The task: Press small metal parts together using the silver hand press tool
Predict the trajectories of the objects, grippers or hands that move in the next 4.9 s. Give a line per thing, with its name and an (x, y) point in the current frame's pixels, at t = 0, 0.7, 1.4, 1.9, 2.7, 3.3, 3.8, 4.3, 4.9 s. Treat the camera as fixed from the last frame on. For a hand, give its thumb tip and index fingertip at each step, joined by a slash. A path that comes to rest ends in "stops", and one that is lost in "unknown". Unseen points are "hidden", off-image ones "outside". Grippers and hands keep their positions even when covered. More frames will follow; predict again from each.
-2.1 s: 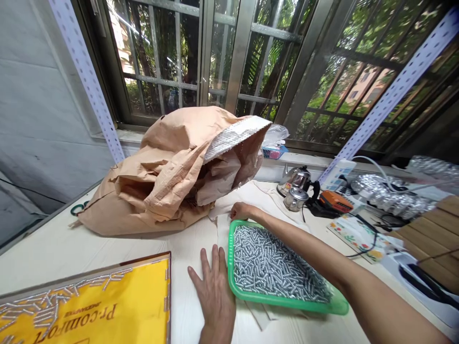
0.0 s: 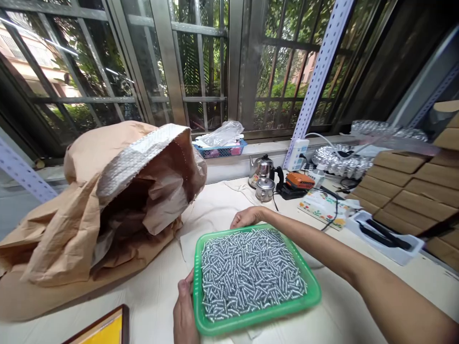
left hand: (182, 277)/(196, 268) (184, 277)/(196, 269) (185, 276)/(197, 267) (184, 276)/(197, 268) (185, 275)/(196, 267) (184, 274)/(195, 267) (177, 279)/(200, 263) (234, 276)/(223, 250) (239, 263)/(222, 240)
right hand: (231, 238)/(234, 238) (235, 226)/(234, 224) (236, 222)/(232, 222) (242, 210)/(241, 209) (257, 219)/(256, 217) (273, 203)/(267, 202) (256, 276)/(248, 239) (233, 276)/(222, 248) (241, 264)/(231, 242)

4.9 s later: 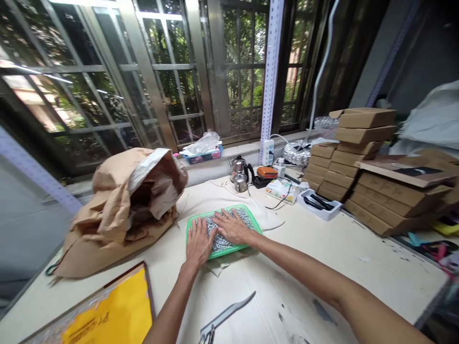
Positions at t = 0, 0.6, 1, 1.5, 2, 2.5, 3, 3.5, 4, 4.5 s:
silver hand press tool: (212, 334) outside outside outside outside outside outside outside outside outside
left hand: (215, 230)/(206, 220) outside outside outside outside outside outside outside outside outside
right hand: (216, 231)/(212, 220) (227, 343)/(218, 336) outside (245, 341)/outside outside outside unknown

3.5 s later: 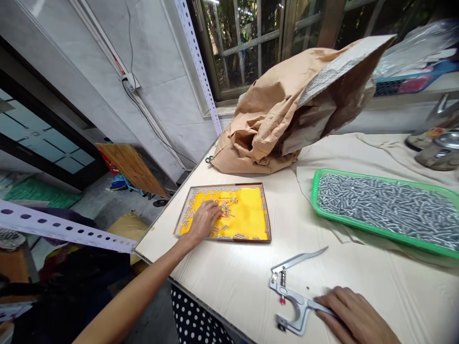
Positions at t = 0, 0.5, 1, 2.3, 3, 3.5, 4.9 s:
silver hand press tool: (298, 300) (298, 297) (289, 289) (287, 299) (285, 300) (306, 304) (278, 288)
small metal pin: hidden hidden (232, 211) (287, 325) (286, 334) hidden hidden
left hand: (220, 212)/(223, 209) (224, 211)/(223, 215) (233, 216)/(232, 217) (296, 324)/(285, 325) (301, 338)/(284, 335) (329, 339)/(332, 307) (268, 316)/(267, 320)
right hand: (323, 315)/(314, 308) (321, 311)/(317, 306) (321, 305)/(321, 303) (323, 329)/(323, 313) (331, 340)/(322, 288) (332, 335)/(332, 316) (312, 319)/(315, 324)

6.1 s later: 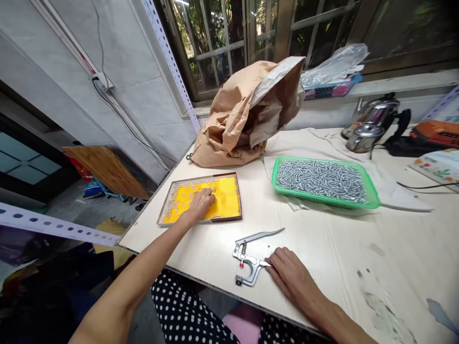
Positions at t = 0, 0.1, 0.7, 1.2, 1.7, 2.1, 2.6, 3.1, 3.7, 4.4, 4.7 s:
silver hand press tool: (252, 261) (253, 262) (253, 261) (253, 264) (253, 266) (254, 266) (253, 264) (253, 266) (257, 269) (258, 269) (273, 275)
small metal pin: hidden hidden (239, 264) (243, 272) (242, 275) (242, 275) (242, 274) (243, 277) (245, 280) (245, 280) hidden
left hand: (213, 199)/(213, 203) (214, 198)/(214, 202) (244, 265)/(238, 266) (245, 271)/(241, 274) (243, 276)/(240, 281) (243, 275)/(240, 279) (243, 273)/(240, 279) (249, 280)/(240, 285) (250, 282)/(241, 286) (245, 275)/(240, 285) (278, 282)/(282, 252)
right hand: (269, 264)/(268, 267) (268, 264)/(268, 267) (272, 267)/(266, 268) (272, 266)/(269, 270) (270, 267)/(271, 274) (269, 265)/(270, 272) (267, 266)/(270, 270) (270, 268)/(270, 274) (276, 285)/(270, 236) (276, 277)/(277, 254) (280, 284)/(278, 252)

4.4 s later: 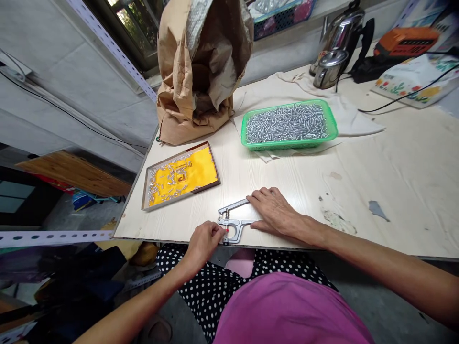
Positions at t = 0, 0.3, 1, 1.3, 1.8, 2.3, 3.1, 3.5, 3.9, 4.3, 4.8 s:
silver hand press tool: (235, 222) (248, 222) (243, 216) (233, 217) (231, 218) (229, 214) stops
small metal pin: hidden hidden hidden hidden hidden hidden hidden hidden (192, 188) (217, 220) (220, 222)
left hand: (225, 229)/(223, 237) (253, 226)/(253, 202) (254, 216)/(247, 218) (228, 209)/(227, 202) (223, 227)/(220, 230) (207, 226)/(206, 230) (176, 182)/(179, 187) (181, 190)/(184, 191) (190, 192)/(192, 193) (216, 219)/(216, 223) (221, 221)/(219, 226)
right hand: (251, 223)/(250, 205) (255, 227)/(251, 203) (250, 213)/(254, 215) (254, 218)/(244, 200) (247, 217)/(246, 220) (249, 215)/(247, 221) (247, 215)/(244, 219) (245, 218)/(244, 219) (241, 216)/(244, 217) (246, 211)/(246, 218) (248, 210)/(247, 216)

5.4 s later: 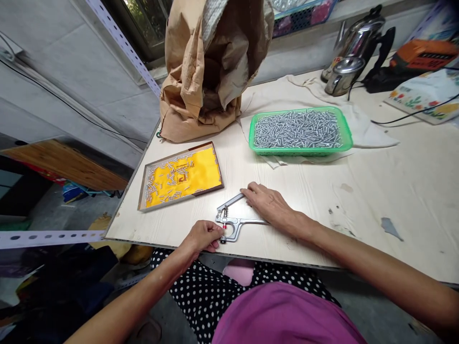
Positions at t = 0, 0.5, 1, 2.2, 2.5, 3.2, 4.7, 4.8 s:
silver hand press tool: (234, 221) (236, 230) (238, 233) (248, 227) (245, 230) (231, 219) (234, 214) (235, 219)
small metal pin: (224, 231) (226, 242) (227, 243) hidden hidden hidden hidden hidden
small metal pin: hidden hidden hidden hidden hidden hidden (200, 198) (211, 217)
left hand: (230, 231)/(223, 236) (231, 243)/(224, 248) (233, 244)/(225, 250) (257, 232)/(248, 228) (251, 234)/(247, 215) unknown
right hand: (251, 199)/(247, 198) (248, 199)/(250, 204) (256, 239)/(249, 204) (256, 227)/(258, 231) (256, 233)/(254, 224) (251, 220)/(249, 224) stops

